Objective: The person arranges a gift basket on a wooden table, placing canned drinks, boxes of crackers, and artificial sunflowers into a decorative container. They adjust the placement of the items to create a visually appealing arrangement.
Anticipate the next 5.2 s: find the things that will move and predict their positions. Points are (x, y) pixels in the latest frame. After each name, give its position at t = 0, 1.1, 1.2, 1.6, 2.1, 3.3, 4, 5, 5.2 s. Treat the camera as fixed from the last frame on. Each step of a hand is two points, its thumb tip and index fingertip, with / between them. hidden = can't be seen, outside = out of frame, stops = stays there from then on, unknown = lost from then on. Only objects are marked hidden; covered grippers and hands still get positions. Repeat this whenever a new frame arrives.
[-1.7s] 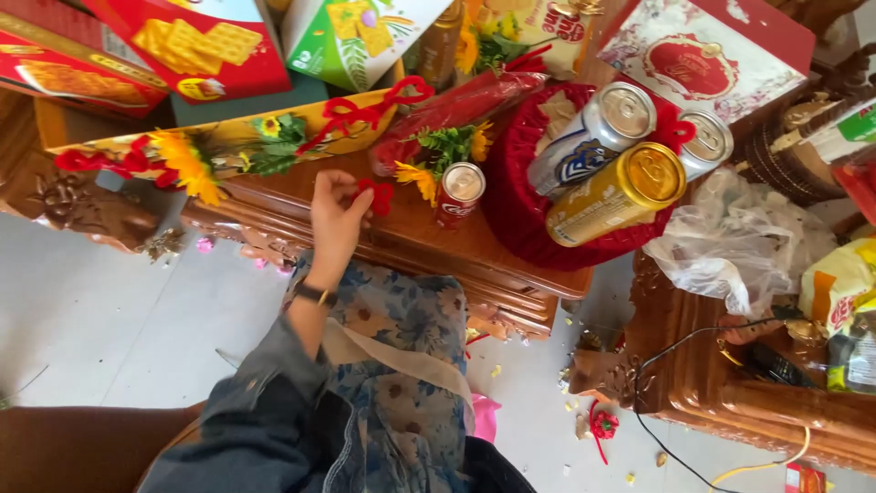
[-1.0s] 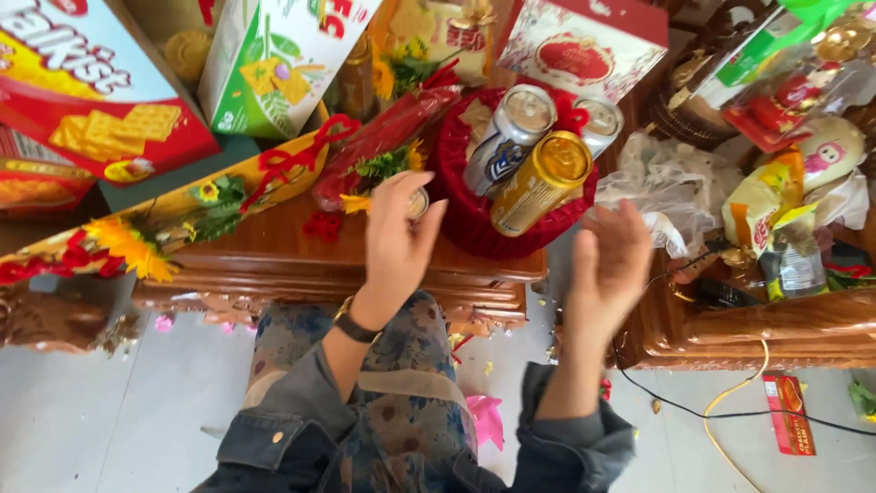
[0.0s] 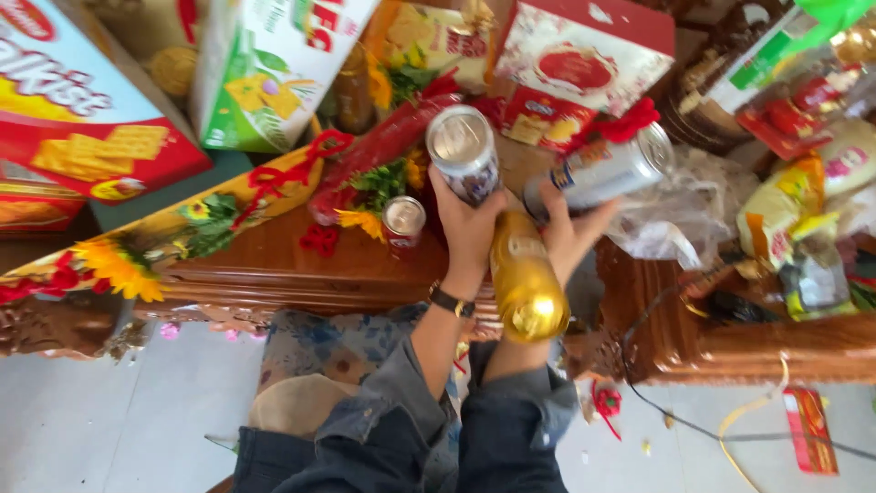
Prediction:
silver and blue beer can: (464, 156) (297, 345) (284, 341) (12, 224) (33, 148) (111, 151) (97, 153) (60, 179) (60, 179)
silver beer can with red flower: (602, 168) (367, 328) (372, 321) (378, 328) (361, 348) (154, 133) (139, 137) (134, 153) (134, 153)
gold drink can: (527, 274) (351, 418) (351, 418) (351, 418) (351, 418) (351, 418) (351, 418) (356, 419) (357, 433)
left hand: (508, 192)/(452, 143) (325, 354)/(271, 327) (316, 351)/(257, 326) (128, 245)/(19, 202) (120, 181)/outside (161, 195)/(77, 161) (152, 196)/(74, 172) (353, 423)/(346, 407) (366, 439)/(346, 405)
right hand: (533, 173)/(605, 161) (340, 350)/(378, 310) (340, 346)/(380, 304) (349, 348)/(374, 305) (327, 377)/(357, 318) (164, 183)/(165, 118) (156, 189)/(166, 132) (345, 377)/(368, 356) (347, 393)/(361, 378)

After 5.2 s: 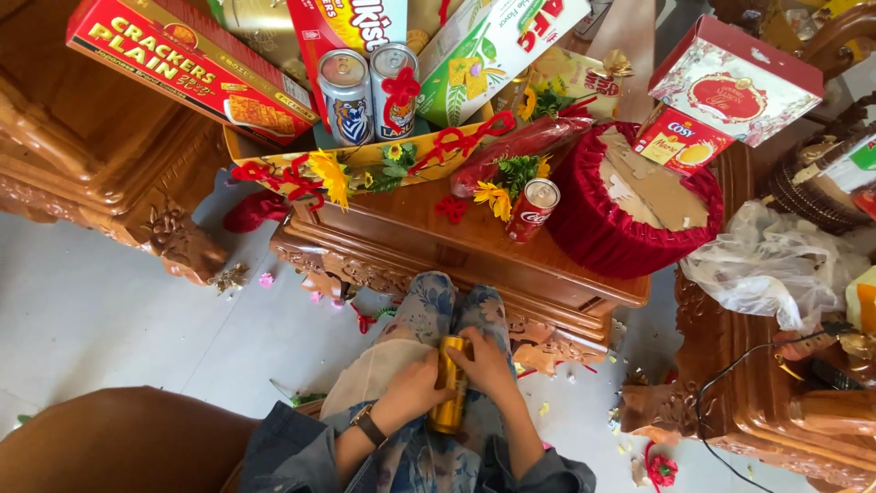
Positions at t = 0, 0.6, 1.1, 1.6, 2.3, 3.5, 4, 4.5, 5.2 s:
gold drink can: (449, 385) (398, 308) (293, 276) (260, 119) hidden (263, 143) stops
red Coca-Cola can: (532, 210) (532, 210) (532, 210) (532, 210) (532, 210) (555, 146) (472, 88) (467, 91) (458, 110)
left hand: (456, 392)/(441, 360) (421, 325)/(398, 279) (255, 248)/(301, 239) (266, 166)/(241, 97) (265, 148)/(263, 123) (317, 308)/(326, 303) (337, 317)/(344, 313) (357, 160)/(324, 126) (369, 139)/(324, 105)
right hand: (449, 345)/(459, 339) (447, 345)/(453, 330) (408, 363)/(405, 357) (423, 363)/(423, 362) (422, 364)/(422, 363) (530, 153)/(593, 119) (453, 90)/(499, 65) (446, 100)/(488, 64) (440, 115)/(469, 100)

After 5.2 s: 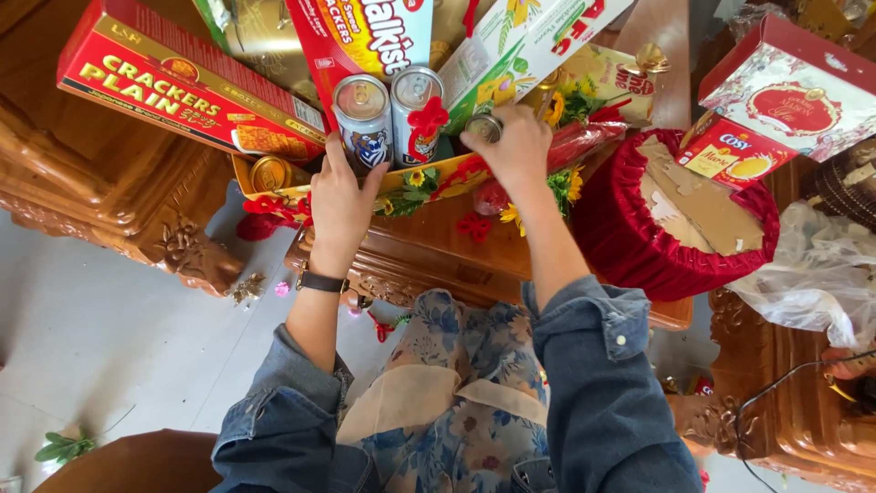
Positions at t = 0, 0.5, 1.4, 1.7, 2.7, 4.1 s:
artificial sunflower sprig: (517, 214) (517, 214) (542, 247) (484, 328) (235, 109) (284, 124)
left hand: (385, 166)/(337, 133) (384, 176)/(334, 134) (449, 305)/(419, 255) (490, 352)/(448, 288) (246, 142)/(230, 120) (296, 158)/(277, 107)
right hand: (462, 136)/(493, 117) (581, 184)/(575, 167) (560, 204)/(558, 200) (506, 289)/(506, 271) (489, 330)/(479, 305) (476, 332)/(466, 313)

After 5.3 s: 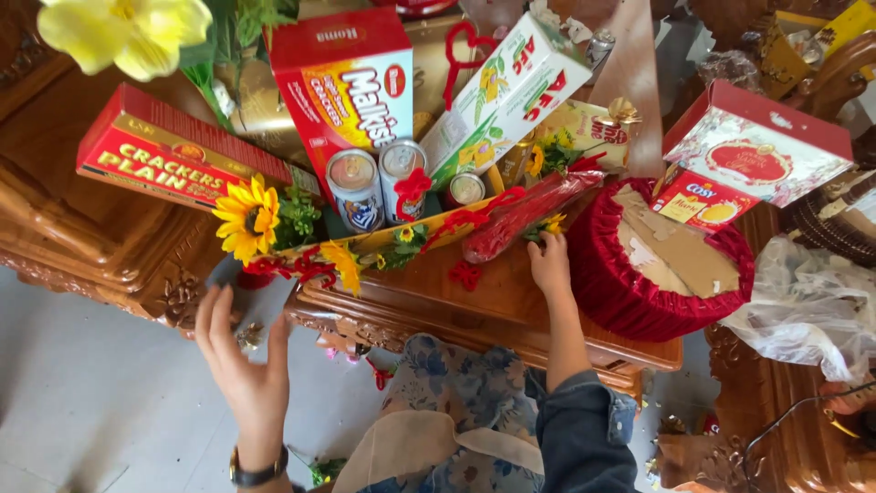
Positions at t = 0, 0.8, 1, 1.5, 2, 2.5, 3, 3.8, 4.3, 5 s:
small artificial sunflower sprig: (549, 226) (664, 185) (600, 232) (541, 292) (558, 280) (534, 150) (487, 179) (495, 181) stops
long red plastic-wrapped packet: (528, 214) (528, 214) (528, 214) (528, 214) (528, 214) (528, 214) (528, 214) (532, 229) (551, 218) (553, 227)
left hand: (277, 318)/(228, 290) (442, 341)/(429, 299) (483, 344)/(468, 296) (482, 359)/(500, 350) (462, 346)/(462, 314) (410, 347)/(410, 316) (417, 350)/(420, 325) (445, 355)/(449, 336) (437, 337)/(438, 323) (448, 343)/(451, 329)
right hand: (534, 241)/(541, 233) (639, 245)/(647, 219) (613, 293)/(607, 265) (538, 319)/(569, 281) (556, 296)/(573, 272) (539, 162)/(552, 155) (483, 206)/(496, 187) (479, 282)/(496, 262) (520, 266)/(537, 253) (491, 243)/(492, 235)

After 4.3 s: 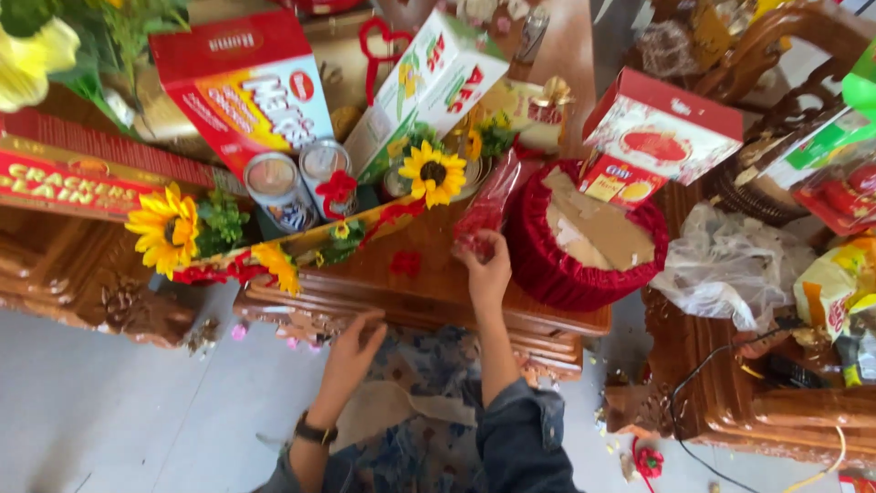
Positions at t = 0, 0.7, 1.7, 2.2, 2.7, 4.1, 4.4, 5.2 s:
large artificial sunflower sprig with fern: hidden hidden (371, 297) (247, 333) outside (168, 138) (195, 161) (194, 169)
left hand: (383, 329)/(385, 314) (394, 335)/(397, 319) (397, 337)/(317, 282) (268, 349)/(234, 322) outside (142, 183)/(128, 125) (177, 199)/(172, 149) (171, 203)/(148, 142)
right hand: (462, 253)/(477, 239) (436, 229)/(438, 221) (464, 384)/(455, 368) (407, 387)/(395, 383) (402, 367)/(392, 369) (391, 389)/(383, 381) (390, 391)/(383, 384) (388, 394)/(382, 388)

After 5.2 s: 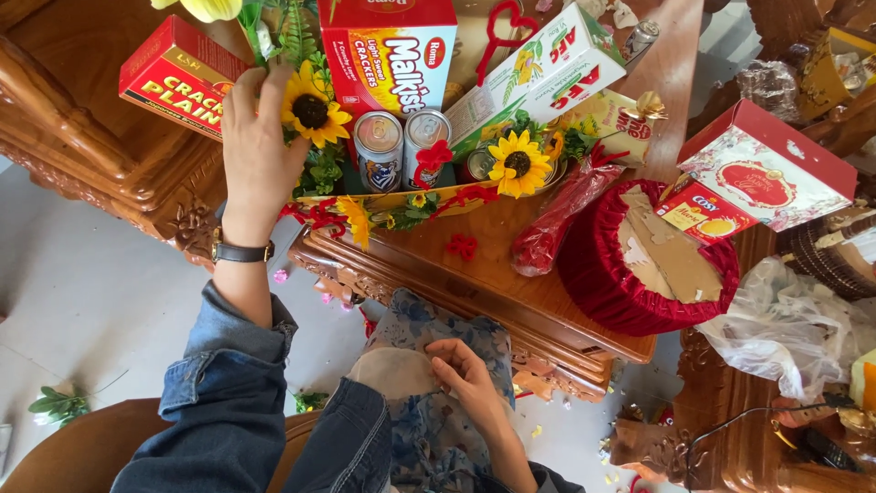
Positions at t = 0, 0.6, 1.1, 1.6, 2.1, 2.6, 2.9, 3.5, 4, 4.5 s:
leafy artificial sunflower sprig: (564, 142) (564, 142) (564, 142) (564, 142) (569, 137) (771, 105) (680, 78) (483, 92) outside (474, 24)
left hand: (288, 135)/(289, 73) (329, 117)/(313, 90) (311, 149)/(292, 99) (424, 293)/(436, 295) (435, 292)/(440, 292) (424, 324)/(431, 326) (412, 342)/(418, 341) (401, 334)/(407, 332) (399, 327)/(405, 326) (398, 325)/(403, 324)
right hand: (435, 359)/(427, 353) (436, 356)/(428, 351) (437, 355)/(429, 351) (549, 225)/(553, 215) (549, 159)/(560, 131) (728, 141)/(778, 128) (669, 116)/(697, 116) (483, 123)/(498, 100) (559, 16)/(562, 25) (472, 66)/(473, 49)

